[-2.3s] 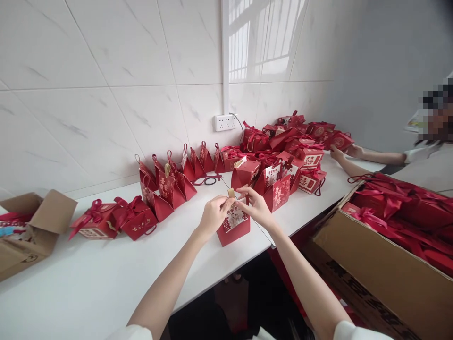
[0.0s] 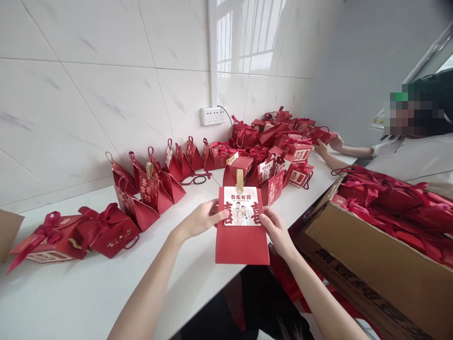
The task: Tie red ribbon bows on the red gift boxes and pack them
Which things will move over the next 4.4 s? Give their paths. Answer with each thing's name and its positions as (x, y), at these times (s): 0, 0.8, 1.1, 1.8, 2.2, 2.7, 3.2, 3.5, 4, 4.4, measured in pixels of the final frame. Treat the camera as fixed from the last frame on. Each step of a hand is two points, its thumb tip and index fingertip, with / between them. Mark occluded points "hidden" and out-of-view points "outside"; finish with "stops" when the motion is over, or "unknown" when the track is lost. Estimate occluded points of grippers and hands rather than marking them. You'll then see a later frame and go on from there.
red gift box with white wedding card and gold loop: (241, 225) (248, 265) (249, 270) (242, 274) (225, 255) (233, 258) (243, 241) (274, 220) (279, 231) (268, 245)
left hand: (230, 212)/(232, 204) (222, 199)/(223, 203) (222, 200)/(224, 205) (229, 244)/(217, 239) (233, 242)/(228, 246) (235, 239)/(225, 248) (255, 202)/(247, 214) (253, 201)/(253, 192) (260, 208)/(260, 194) (250, 194)/(255, 190)
right hand: (259, 213)/(254, 215) (259, 233)/(255, 236) (260, 233)/(255, 237) (241, 250)/(226, 260) (266, 253)/(239, 231) (247, 268)/(243, 253) (268, 253)/(260, 228) (304, 205)/(289, 205) (290, 210)/(270, 213) (294, 225)/(282, 215)

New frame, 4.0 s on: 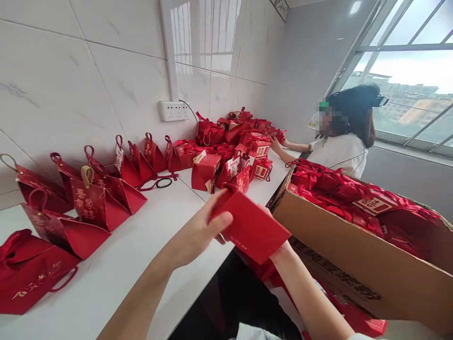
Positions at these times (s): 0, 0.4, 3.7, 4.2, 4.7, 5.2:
red gift box with white wedding card and gold loop: (249, 225) (240, 244) outside (437, 233) (428, 230) (427, 231)
left hand: (230, 207)/(230, 192) (219, 193)/(224, 189) (299, 203)/(298, 194) stops
right hand: (257, 203)/(240, 209) (262, 217)/(251, 209) outside outside outside outside

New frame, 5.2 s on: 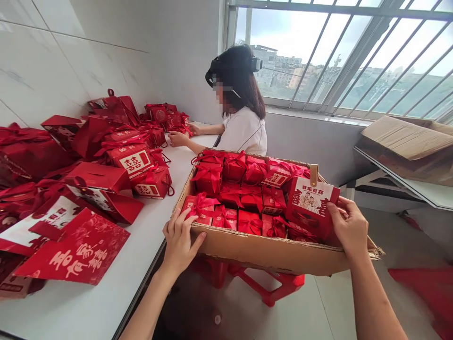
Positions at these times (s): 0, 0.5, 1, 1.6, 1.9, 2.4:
red gift box with white wedding card and gold loop: (311, 206) (328, 206) (290, 204) (250, 207) (272, 204) (269, 203)
right hand: (327, 203)/(331, 198) (349, 202)/(353, 197) (309, 199)/(309, 194) (260, 205)/(265, 203) (287, 215)/(295, 210) (290, 199)/(293, 192)

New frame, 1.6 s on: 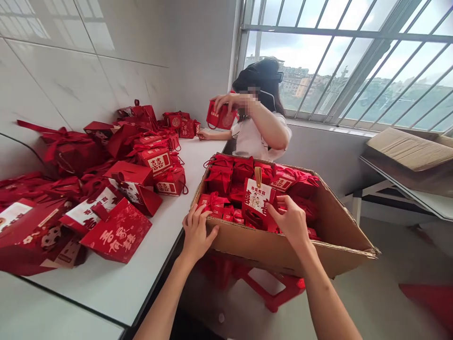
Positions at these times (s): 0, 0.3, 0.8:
red gift box with white wedding card and gold loop: (259, 204) (279, 202) (276, 202)
right hand: (268, 203)/(272, 202) (292, 211)/(299, 208) (295, 198)/(297, 193)

